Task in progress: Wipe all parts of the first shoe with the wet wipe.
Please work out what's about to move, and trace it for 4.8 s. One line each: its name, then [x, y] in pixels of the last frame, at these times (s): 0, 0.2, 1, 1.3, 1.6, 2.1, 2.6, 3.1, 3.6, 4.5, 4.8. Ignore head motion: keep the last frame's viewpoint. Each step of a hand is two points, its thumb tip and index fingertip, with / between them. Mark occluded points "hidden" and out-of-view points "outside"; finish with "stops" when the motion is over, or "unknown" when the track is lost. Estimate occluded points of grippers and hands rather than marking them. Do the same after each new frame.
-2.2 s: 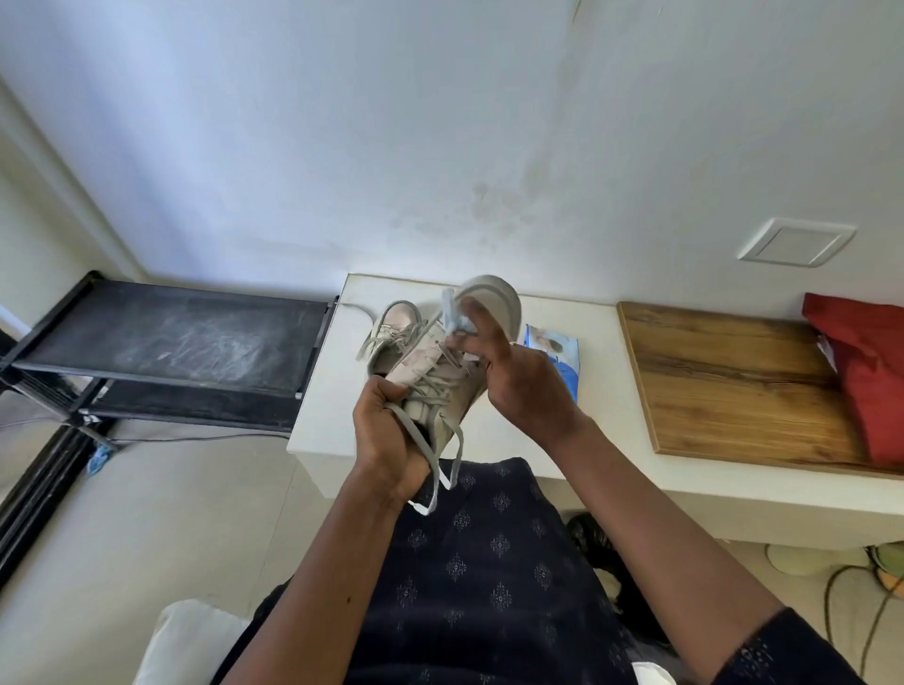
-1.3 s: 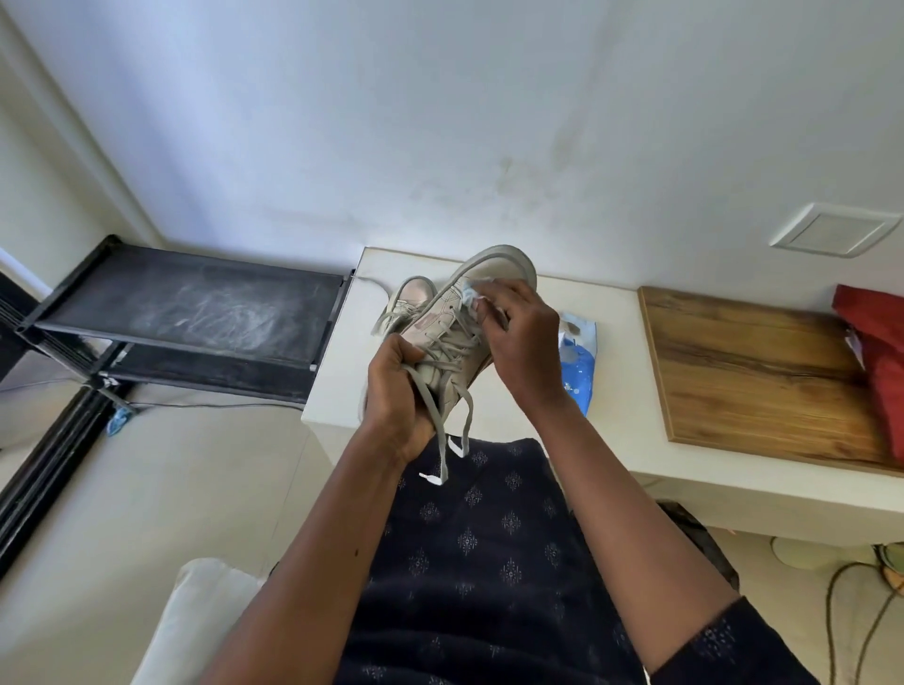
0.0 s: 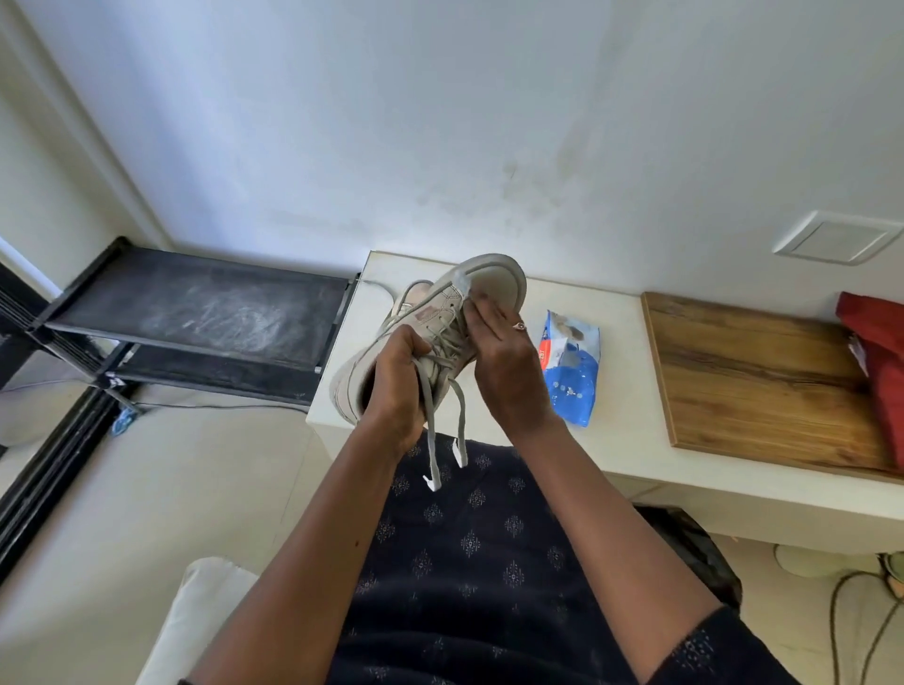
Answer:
beige lace-up sneaker: [439, 333] [449, 326] [456, 336] [453, 332] [456, 344] [461, 331] [470, 347] [462, 346] [478, 357] [462, 348] [460, 350]
crumpled white wet wipe: [462, 285] [499, 259] [541, 268] [483, 278] [478, 292] [472, 276] [482, 284] [492, 292] [489, 287] [479, 315] [512, 279]
left hand: [430, 346]/[460, 339] [435, 338]/[464, 336] [435, 347]/[468, 332] [438, 341]/[455, 328] [440, 350]/[456, 340] [444, 338]/[478, 313] [453, 354]/[491, 335] [439, 353]/[473, 338] [462, 365]/[495, 350] [448, 355]/[456, 343] [446, 356]/[449, 354]
right hand: [485, 331]/[468, 303] [505, 292]/[499, 274] [548, 265]/[547, 243] [486, 326]/[475, 287] [492, 318]/[479, 298] [493, 319]/[472, 281] [494, 303]/[470, 298] [513, 317]/[492, 304] [507, 307]/[492, 297] [496, 339]/[478, 322] [528, 313]/[512, 296]

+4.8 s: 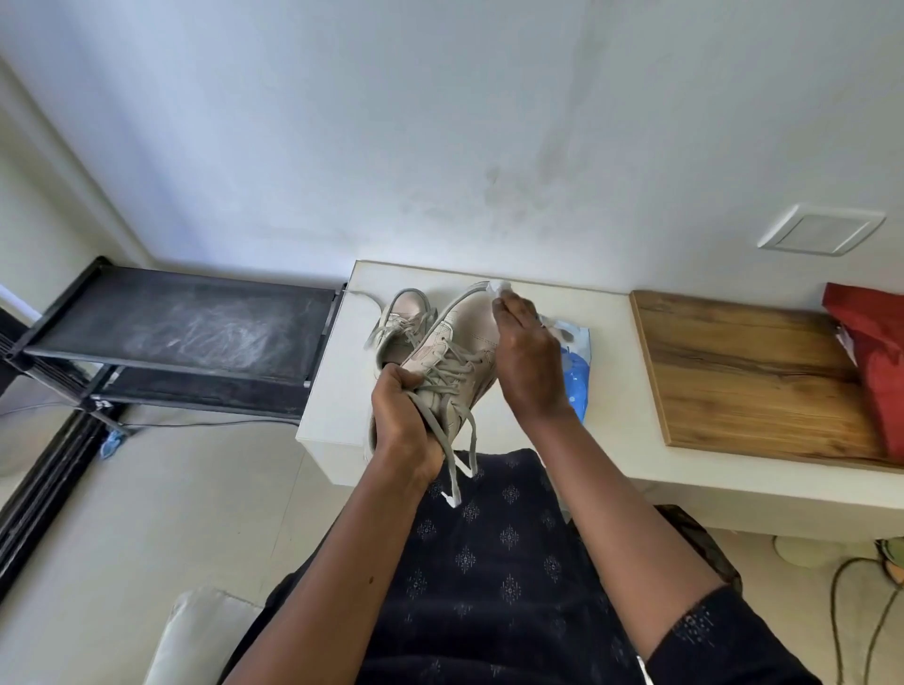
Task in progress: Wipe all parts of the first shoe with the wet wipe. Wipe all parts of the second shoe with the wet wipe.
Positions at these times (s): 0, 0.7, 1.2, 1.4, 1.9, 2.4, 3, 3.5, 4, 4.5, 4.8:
beige lace-up sneaker: [446, 364] [460, 353] [477, 329] [487, 317] [493, 320] [473, 317] stops
beige lace-up sneaker: [403, 329] [403, 329] [403, 329] [403, 329] [403, 329] [403, 329] [407, 326] [405, 325] [409, 330] [411, 328] [427, 345]
crumpled white wet wipe: [497, 290] [491, 299] [510, 365] [516, 342] [516, 346] [518, 345] [460, 338] [435, 342] [450, 342] [437, 277] [415, 279]
left hand: [431, 373]/[436, 369] [432, 385]/[445, 380] [444, 354]/[443, 355] [464, 330]/[482, 328] [477, 317]/[495, 330] [437, 345]/[446, 340] [404, 336]/[401, 328] [408, 347]/[404, 331] [417, 330]/[417, 329] [410, 325]/[426, 328] [426, 355]/[431, 344]
right hand: [514, 323]/[498, 305] [508, 326]/[491, 305] [515, 366]/[509, 352] [514, 350]/[518, 334] [513, 356]/[520, 339] [514, 354]/[521, 337] [458, 349]/[462, 330] [442, 357]/[436, 330] [454, 350]/[460, 340] [437, 287]/[440, 273] [430, 281]/[425, 272]

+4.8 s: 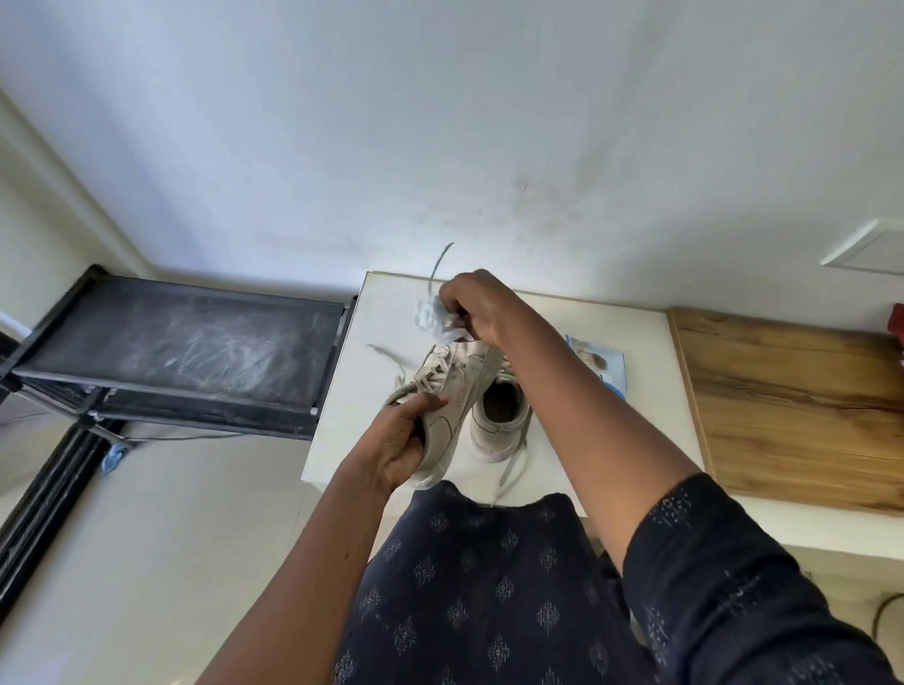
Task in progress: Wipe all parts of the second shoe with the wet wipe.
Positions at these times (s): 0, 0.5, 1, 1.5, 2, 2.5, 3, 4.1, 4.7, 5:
beige lace-up sneaker: [451, 395] [462, 396] [502, 378] [508, 376] [510, 381] [502, 371] [510, 371] [521, 371] [516, 399] [517, 402]
crumpled white wet wipe: [436, 316] [480, 343] [428, 438] [460, 452] [457, 441] [459, 425] [466, 398] [490, 400] [505, 380] [508, 385]
left hand: [448, 403]/[454, 390] [445, 425]/[458, 381] [437, 376]/[490, 385] [430, 376]/[502, 388] [456, 391]/[517, 404] [438, 369]/[494, 370] [433, 371]/[509, 381] [448, 375]/[525, 390] [446, 383]/[517, 391] [443, 384]/[514, 393]
right hand: [453, 318]/[448, 310] [497, 367]/[486, 341] [456, 465]/[433, 451] [502, 469]/[473, 452] [496, 457]/[474, 441] [500, 435]/[471, 424] [488, 425]/[480, 393] [506, 406]/[493, 380] [525, 399]/[509, 375] [536, 398]/[519, 374]

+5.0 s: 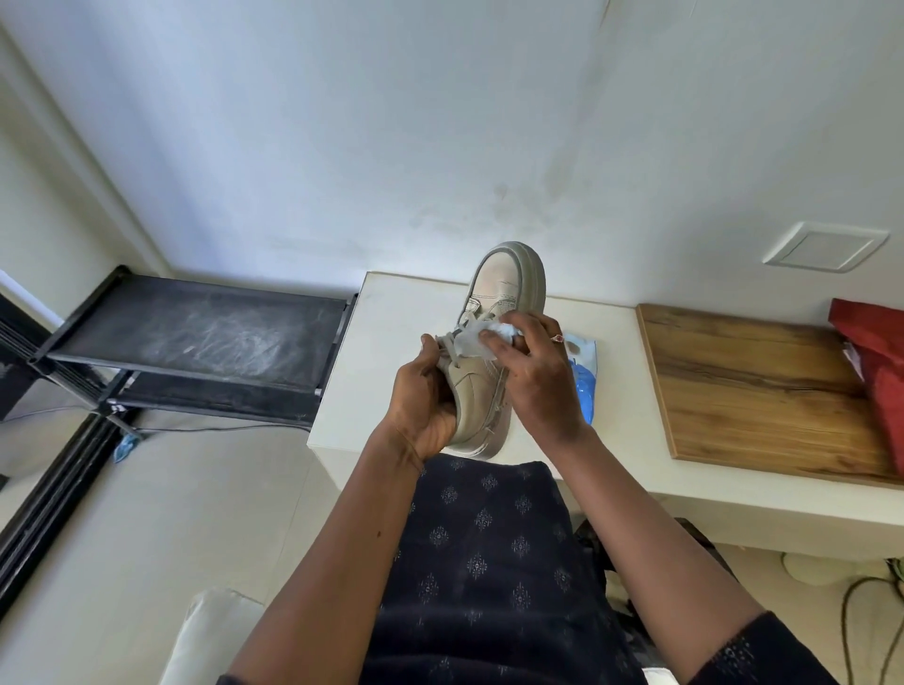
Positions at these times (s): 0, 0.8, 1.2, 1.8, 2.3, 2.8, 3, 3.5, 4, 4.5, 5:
beige lace-up sneaker: [489, 350] [468, 342] [461, 335] [461, 351] [463, 341] [472, 356] [472, 348] [481, 356] [487, 333] [506, 340] [498, 340]
crumpled white wet wipe: [482, 336] [482, 307] [459, 354] [456, 328] [442, 338] [439, 365] [437, 376] [458, 399] [457, 398] [452, 353] [447, 364]
left hand: [430, 334]/[486, 343] [409, 332]/[466, 335] [396, 337]/[465, 343] [406, 342]/[474, 343] [399, 330]/[483, 345] [392, 331]/[495, 343] [394, 328]/[493, 343] [396, 330]/[485, 340] [402, 311]/[494, 323] [416, 314]/[496, 338] [410, 319]/[504, 341]
right hand: [503, 346]/[490, 327] [494, 334]/[478, 311] [470, 393]/[449, 369] [486, 362]/[455, 339] [466, 372]/[438, 347] [455, 394]/[441, 401] [444, 370]/[437, 373] [473, 396]/[458, 398] [484, 396]/[461, 397] [476, 363]/[455, 354] [470, 373]/[453, 366]

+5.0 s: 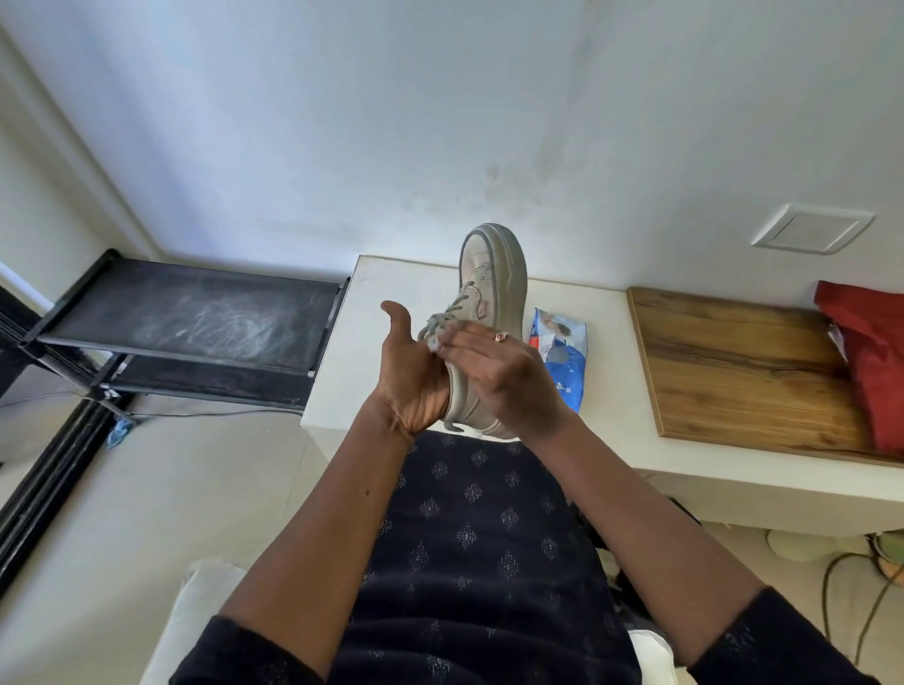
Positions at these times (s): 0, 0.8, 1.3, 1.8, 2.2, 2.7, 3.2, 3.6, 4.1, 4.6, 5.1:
beige lace-up sneaker: [486, 314] [481, 332] [461, 306] [470, 325] [467, 318] [467, 326] [473, 346] [457, 349] [469, 350] [445, 335] [440, 332]
crumpled white wet wipe: [435, 336] [488, 266] [452, 348] [481, 254] [485, 271] [495, 270] [494, 256] [474, 325] [486, 246] [469, 284] [456, 283]
left hand: [399, 292]/[491, 314] [432, 308]/[492, 315] [404, 299]/[470, 307] [481, 337]/[500, 322] [466, 382]/[480, 335] [465, 383]/[480, 340] [455, 395]/[466, 357] [441, 399]/[462, 348] [449, 397]/[467, 353] [427, 389]/[454, 333] [412, 382]/[445, 338]
right hand: [458, 345]/[442, 339] [500, 294]/[489, 271] [480, 372]/[456, 353] [499, 288]/[486, 255] [501, 283]/[487, 264] [514, 283]/[496, 271] [509, 277]/[492, 263] [479, 357]/[474, 324] [506, 255]/[488, 239] [477, 298]/[466, 284] [462, 280]/[454, 278]

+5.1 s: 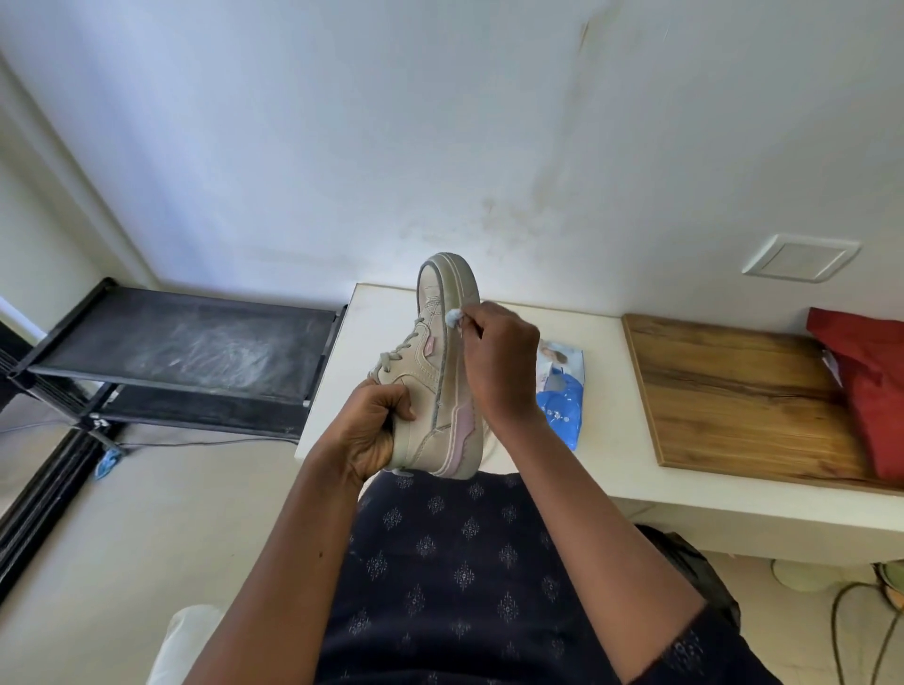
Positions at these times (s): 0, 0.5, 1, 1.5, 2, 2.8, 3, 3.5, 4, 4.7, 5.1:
beige lace-up sneaker: [438, 367] [447, 376] [436, 378] [425, 378] [438, 369] [445, 360] [443, 360] [446, 357] [450, 357] [463, 380] [442, 367]
crumpled white wet wipe: [453, 318] [466, 254] [466, 342] [443, 392] [436, 376] [439, 392] [437, 401] [427, 409] [422, 384] [451, 347] [437, 429]
left hand: [409, 419]/[443, 374] [420, 431]/[446, 383] [414, 430]/[444, 382] [409, 429]/[442, 388] [414, 416]/[440, 394] [402, 373]/[441, 353] [406, 370]/[445, 351] [395, 343]/[457, 346] [388, 324]/[476, 349] [387, 341]/[483, 352] [372, 339]/[457, 345]
right hand: [460, 316]/[451, 313] [486, 255]/[464, 255] [469, 351]/[457, 353] [455, 405]/[448, 388] [457, 388]/[439, 371] [448, 404]/[443, 389] [447, 417]/[438, 403] [447, 419]/[432, 412] [443, 402]/[428, 391] [458, 358]/[450, 337] [460, 437]/[442, 421]

